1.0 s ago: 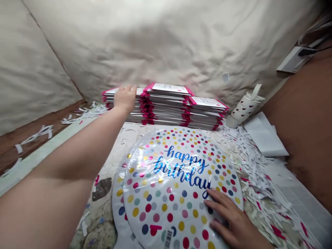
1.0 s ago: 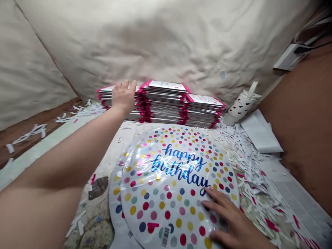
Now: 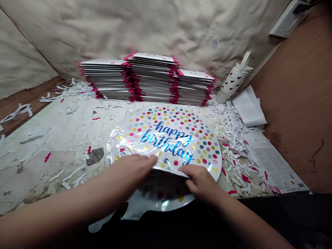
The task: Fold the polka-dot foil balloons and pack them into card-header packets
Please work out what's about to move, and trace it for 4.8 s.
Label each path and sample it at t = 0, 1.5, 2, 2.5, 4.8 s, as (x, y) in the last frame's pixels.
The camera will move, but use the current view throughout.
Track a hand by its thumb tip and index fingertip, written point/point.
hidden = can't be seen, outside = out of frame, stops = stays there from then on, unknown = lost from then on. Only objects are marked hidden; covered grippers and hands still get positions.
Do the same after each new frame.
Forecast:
polka-dot foil balloon: (167, 144) (164, 152) (166, 128) (165, 129) (149, 126)
left hand: (141, 166)/(155, 158) (132, 176)/(144, 173) (124, 131)/(124, 137) (141, 160)/(138, 141) (157, 164)/(160, 150)
right hand: (189, 181)/(177, 177) (218, 172)/(206, 165) (212, 139)/(210, 142) (205, 128)/(212, 127) (138, 147)/(124, 131)

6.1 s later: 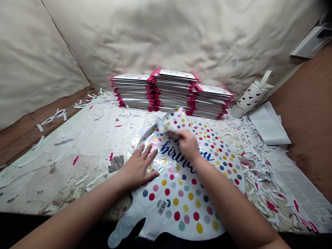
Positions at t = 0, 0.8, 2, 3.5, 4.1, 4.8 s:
polka-dot foil balloon: (167, 124) (188, 178) (186, 169) (196, 176) (201, 199) (193, 166)
left hand: (159, 174)/(158, 152) (166, 144)/(168, 129) (189, 172)/(194, 158) (180, 176)/(186, 162) (184, 190)/(197, 188) (187, 162)/(182, 166)
right hand: (184, 134)/(178, 132) (210, 200)/(196, 195) (215, 184)/(208, 186) (216, 192)/(221, 176) (212, 195)/(199, 190) (187, 170)/(185, 155)

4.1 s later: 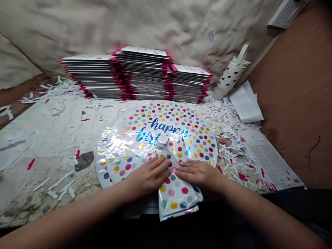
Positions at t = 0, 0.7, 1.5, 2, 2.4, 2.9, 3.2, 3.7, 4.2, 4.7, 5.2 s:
polka-dot foil balloon: (175, 183) (168, 153) (171, 147) (158, 156) (143, 166) (194, 141) (202, 138) (182, 139) (182, 140) (181, 145) (170, 149)
white and pink card packet: hidden hidden (274, 155) (296, 111) (190, 163) (187, 159) (162, 186) (160, 197) (165, 197) (168, 198) (164, 198)
left hand: (160, 178)/(173, 173) (161, 150)/(157, 154) (168, 143)/(166, 144) unknown
right hand: (186, 178)/(174, 175) (162, 159)/(162, 143) (255, 152)/(259, 150) (300, 116)/(297, 115) (166, 177)/(165, 142) (198, 140)/(199, 138) (203, 138)/(201, 135) (187, 139)/(186, 137) (176, 138)/(177, 136) (170, 142)/(166, 139) (169, 141)/(167, 137)

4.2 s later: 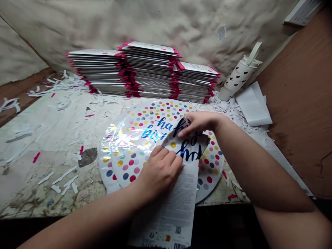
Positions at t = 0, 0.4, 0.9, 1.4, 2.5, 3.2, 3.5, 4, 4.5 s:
polka-dot foil balloon: (187, 142) (186, 147) (174, 151) (169, 148) (166, 155) hidden hidden hidden hidden
white and pink card packet: (169, 201) (172, 201) (168, 201) (166, 201) (177, 144) (177, 170) (177, 169) (179, 170) (175, 149)
left hand: (182, 166)/(176, 169) (179, 173)/(181, 175) (181, 171)/(182, 174) (177, 170)/(181, 170) (169, 173)/(159, 131) (169, 163)/(165, 184) (174, 167)/(167, 186) (175, 167)/(173, 185) (171, 158)/(171, 177)
right hand: (181, 139)/(182, 137) (175, 144)/(171, 140) (174, 142)/(172, 138) (182, 152)/(172, 135) (188, 162)/(186, 147) (186, 152)/(179, 151) (178, 162)/(173, 163) (183, 161)/(180, 165) (177, 177)/(188, 139)

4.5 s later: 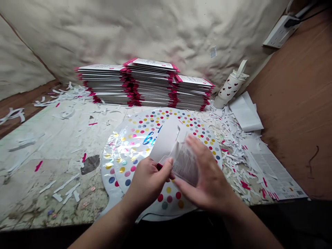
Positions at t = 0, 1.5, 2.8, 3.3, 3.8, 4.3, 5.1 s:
white and pink card packet: (176, 152) (164, 158) (164, 149) (162, 149) (164, 151) (173, 156) (196, 158)
left hand: (174, 161)/(173, 179) (147, 185)/(162, 173) (159, 168)/(157, 169) (164, 169)/(162, 167) (157, 193)/(163, 196) (160, 166)/(160, 169) (168, 173)/(176, 161)
right hand: (180, 178)/(188, 142) (184, 178)/(173, 171) (176, 165)/(181, 173) (173, 169)/(175, 167) (177, 172)/(170, 165) (180, 189)/(169, 178) (207, 166)/(210, 147)

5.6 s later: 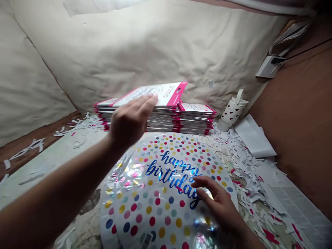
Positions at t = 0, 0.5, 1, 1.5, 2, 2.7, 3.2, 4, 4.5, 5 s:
white and pink card packet: (151, 95) (161, 98) stops
polka-dot foil balloon: (174, 187) (174, 187) (173, 182) (173, 181) (174, 175) (170, 179) (168, 189) (173, 192) (169, 166) (169, 166)
left hand: (148, 115)/(158, 104) (185, 180)/(182, 178) (177, 246)/(170, 244) (168, 231)/(170, 229) (122, 202)/(124, 177) (136, 230)/(150, 224) (140, 241)/(152, 245) (122, 201)/(133, 196) (147, 205)/(147, 183) (152, 207)/(152, 184)
right hand: (200, 189)/(195, 179) outside/(194, 239) outside (175, 237)/(178, 247) (190, 216)/(193, 216) (232, 226)/(215, 212) (204, 219)/(190, 206) (231, 204)/(223, 199) (216, 167)/(222, 170) (194, 194)/(196, 175)

